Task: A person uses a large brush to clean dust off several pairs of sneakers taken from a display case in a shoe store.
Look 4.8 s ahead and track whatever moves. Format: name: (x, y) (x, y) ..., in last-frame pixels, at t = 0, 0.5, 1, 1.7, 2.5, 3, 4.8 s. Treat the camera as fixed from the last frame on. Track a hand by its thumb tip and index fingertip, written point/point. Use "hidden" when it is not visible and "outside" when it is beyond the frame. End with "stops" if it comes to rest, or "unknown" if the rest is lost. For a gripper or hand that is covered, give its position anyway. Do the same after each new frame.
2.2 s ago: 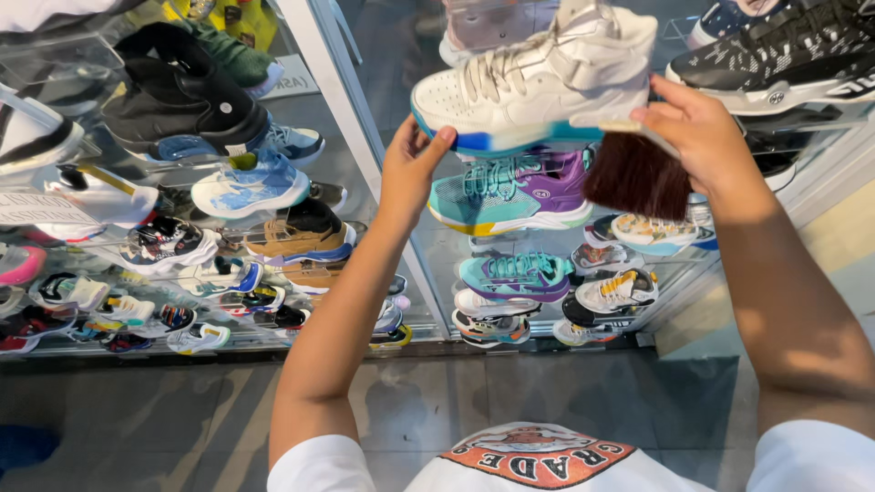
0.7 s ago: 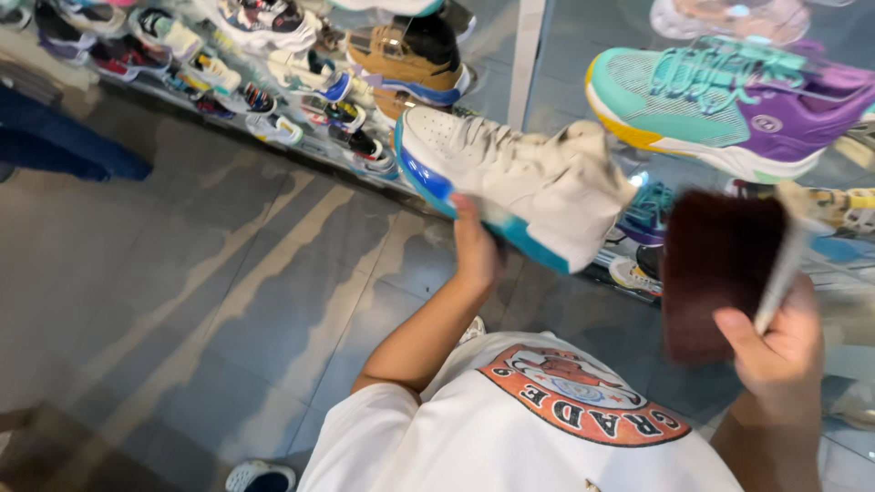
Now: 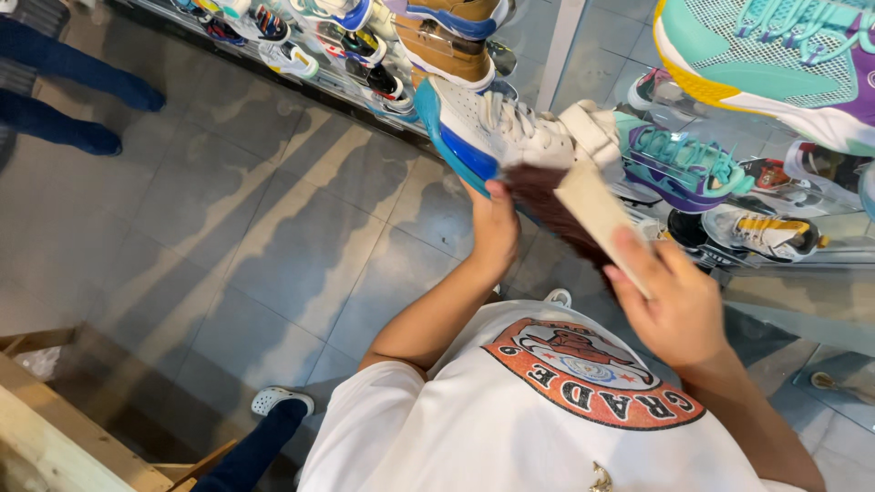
white high-top sneaker with blue sole: (503, 139) (511, 166) (541, 198) (534, 222) (533, 220) (513, 218) (482, 200)
hand brush with dark bristles: (581, 219) (616, 216) (653, 172) (627, 230) (724, 141) (635, 170) (607, 201)
left hand: (492, 195)/(463, 152) (490, 210)/(483, 161) (499, 201)/(523, 167) (474, 193)/(534, 190) (466, 193)/(545, 168) (454, 174)/(536, 163) (536, 170)/(519, 143)
right hand: (617, 280)/(624, 243) (652, 269)/(661, 220) (693, 246)/(695, 211) (687, 278)/(728, 266) (770, 218)/(767, 179) (690, 228)/(681, 198) (645, 251)/(633, 212)

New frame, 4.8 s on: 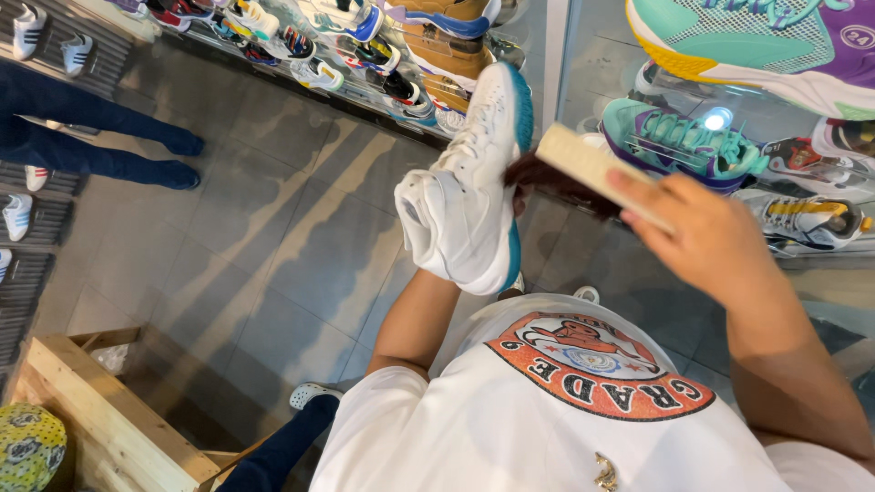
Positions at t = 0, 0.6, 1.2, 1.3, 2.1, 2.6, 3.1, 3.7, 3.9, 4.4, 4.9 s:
white high-top sneaker with blue sole: (469, 184) (458, 165) (488, 162) (505, 136) (488, 129) (478, 128) (478, 140) (481, 154) (477, 143) (454, 138) (458, 141)
hand brush with dark bristles: (591, 178) (583, 254) (607, 200) (643, 182) (611, 206) (625, 216) (601, 213) (609, 171) (553, 204) (613, 195) (573, 183)
left hand: (520, 153)/(500, 126) (452, 144)/(505, 138) (461, 132)/(478, 135) (442, 126)/(482, 105) (440, 153)/(467, 125) (422, 168)/(453, 123) (433, 193)/(450, 144) (481, 199)/(433, 157) (479, 211)/(433, 163) (412, 187)/(426, 144) (402, 167)/(436, 134)
right hand: (632, 227)/(615, 187) (634, 298)/(604, 257) (640, 242)/(641, 191) (667, 232)/(679, 182) (658, 259)/(655, 229) (666, 288)/(677, 244) (640, 276)/(651, 244) (631, 232)/(645, 185) (598, 266)/(601, 221) (631, 253)/(680, 206) (596, 243)/(611, 197)

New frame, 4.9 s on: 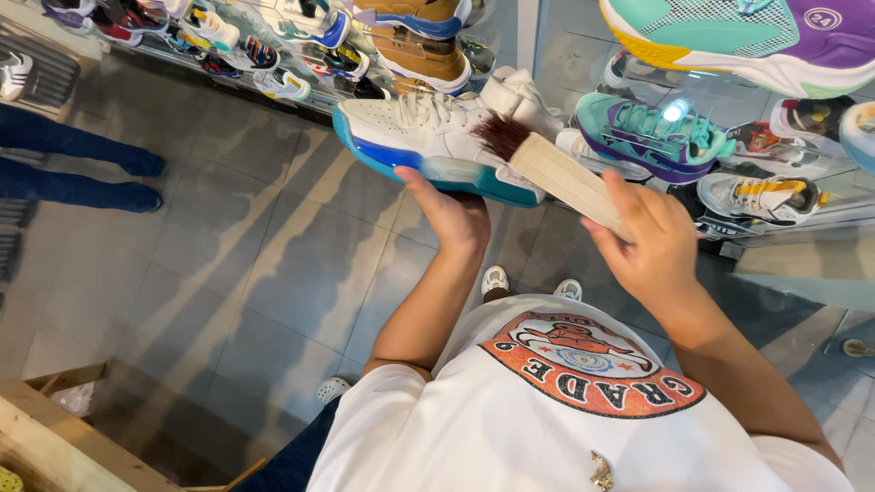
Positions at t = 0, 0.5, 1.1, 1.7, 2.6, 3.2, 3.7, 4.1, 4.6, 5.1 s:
white high-top sneaker with blue sole: (444, 139) (458, 138) (491, 141) (439, 143) (467, 142) (478, 135) (450, 133) (470, 131) (437, 124) (427, 126)
hand brush with dark bristles: (561, 175) (541, 232) (555, 189) (623, 211) (584, 225) (571, 232) (561, 222) (534, 226) (572, 226) (585, 223)
left hand: (391, 168)/(420, 134) (407, 162)/(450, 140) (451, 169)/(461, 135) (371, 157)/(399, 118) (379, 157)/(419, 110) (421, 177)/(444, 135) (406, 188)/(427, 140) (421, 184)/(473, 145) (387, 178)/(405, 130) (385, 180)/(399, 135)
right hand: (586, 233)/(599, 187) (566, 259)/(563, 217) (612, 218)/(594, 184) (656, 242)/(655, 199) (625, 256)/(636, 220) (604, 266)/(621, 231) (602, 264)/(600, 233) (580, 260)/(579, 237) (615, 268)/(617, 242) (621, 258)/(616, 234)

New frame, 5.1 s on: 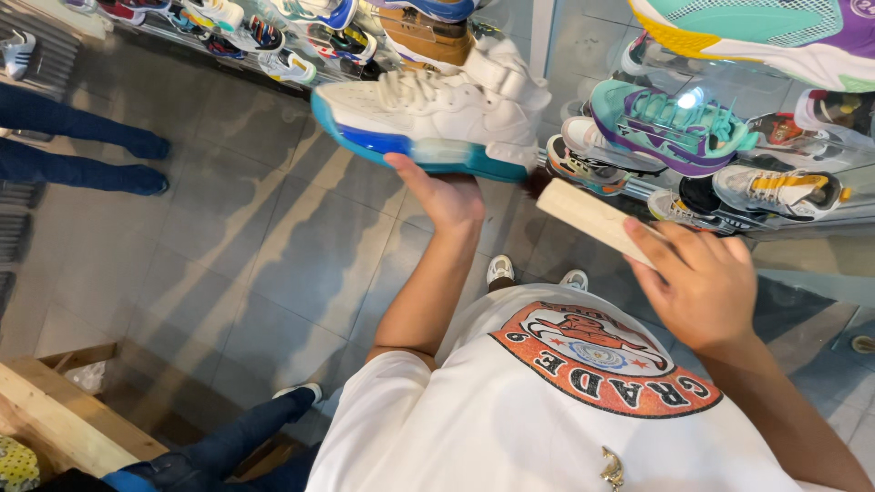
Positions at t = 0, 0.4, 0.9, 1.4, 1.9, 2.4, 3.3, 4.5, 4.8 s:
white high-top sneaker with blue sole: (437, 115) (530, 142) (559, 147) (584, 201) (537, 194) (499, 197) (489, 175) (474, 130) (486, 122)
hand brush with dark bristles: (599, 219) (573, 189) (569, 217) (629, 168) (687, 125) (620, 166) (633, 166) (604, 222) (572, 235)
left hand: (393, 170)/(408, 124) (495, 195)/(499, 144) (523, 183)/(532, 162) (506, 196)/(557, 161) (467, 182)/(518, 156) (435, 144)/(538, 128) (488, 133)/(523, 146) (412, 151)/(451, 116) (413, 154)/(446, 119)
right hand: (635, 255)/(631, 231) (613, 235)/(617, 205) (628, 252)/(622, 225) (674, 225)/(685, 194) (727, 187)/(749, 151) (664, 220)/(687, 181) (663, 233)/(688, 182) (633, 282)/(638, 226) (610, 286)/(601, 247)

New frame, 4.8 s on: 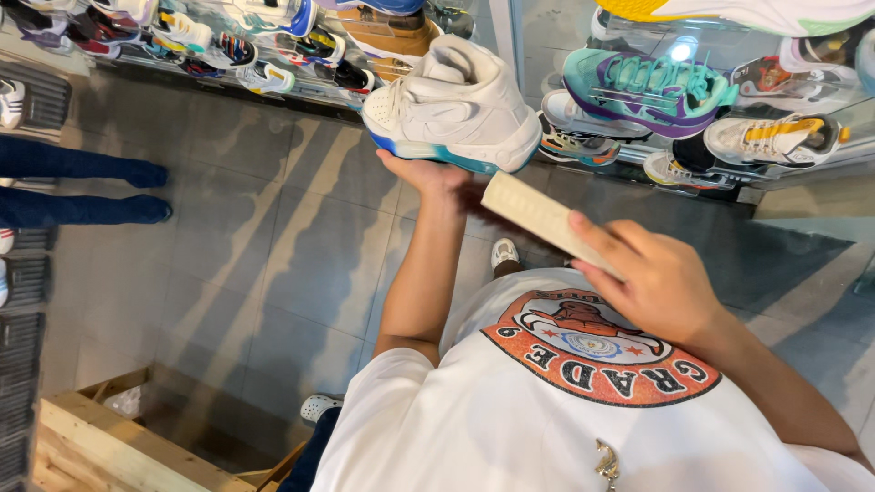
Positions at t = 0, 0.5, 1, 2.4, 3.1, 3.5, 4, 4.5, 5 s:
white high-top sneaker with blue sole: (451, 113) (448, 115) (452, 121) (491, 155) (476, 184) (469, 180) (465, 185) (459, 182) (462, 171)
hand brush with dark bristles: (544, 221) (555, 178) (647, 132) outside outside outside outside outside outside
left hand: (381, 157)/(411, 115) (368, 147)/(403, 102) (369, 140)/(403, 98) (428, 137)/(457, 119) (417, 166)/(448, 153) (410, 163)/(441, 149) (407, 169)/(440, 155) (403, 162)/(437, 150) (404, 149)/(435, 137)
right hand: (589, 268)/(573, 230) (590, 243)/(593, 211) (670, 207)/(699, 161) outside outside outside outside outside outside

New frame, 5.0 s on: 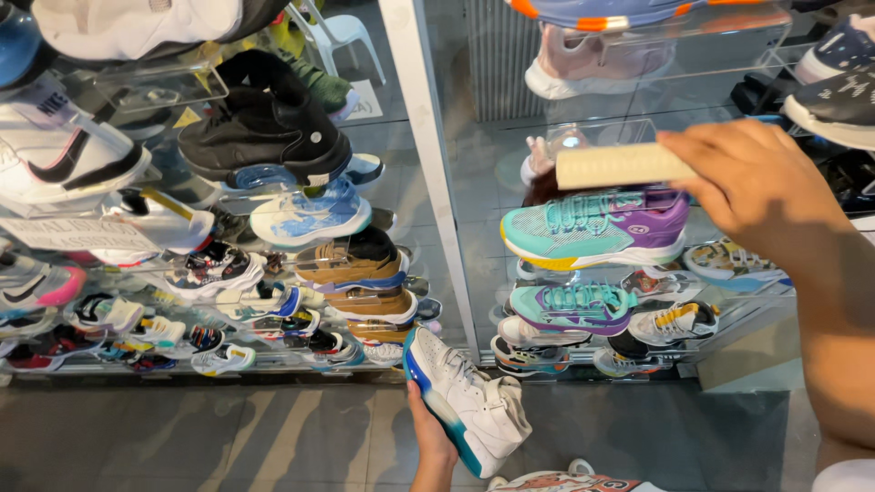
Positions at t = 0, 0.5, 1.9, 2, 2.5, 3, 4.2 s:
white high-top sneaker with blue sole: (465, 400) (483, 390) (649, 301) (677, 293) (757, 181) (679, 120) (619, 126)
hand brush with dark bristles: (615, 168) (597, 108) (869, 420) outside outside (775, 197) (737, 192)
left hand: (412, 391)/(432, 376) (429, 388)/(445, 369) (574, 371)/(582, 297) (612, 365)/(602, 298) (665, 237)/(578, 167) (619, 168)/(535, 120) (544, 175)/(484, 139)
right hand: (682, 190)/(666, 145) (644, 128)/(644, 104) (766, 368)/(736, 428) (793, 358)/(763, 425) (874, 234)/(792, 248) (794, 189)/(737, 224) (760, 160)/(718, 176)

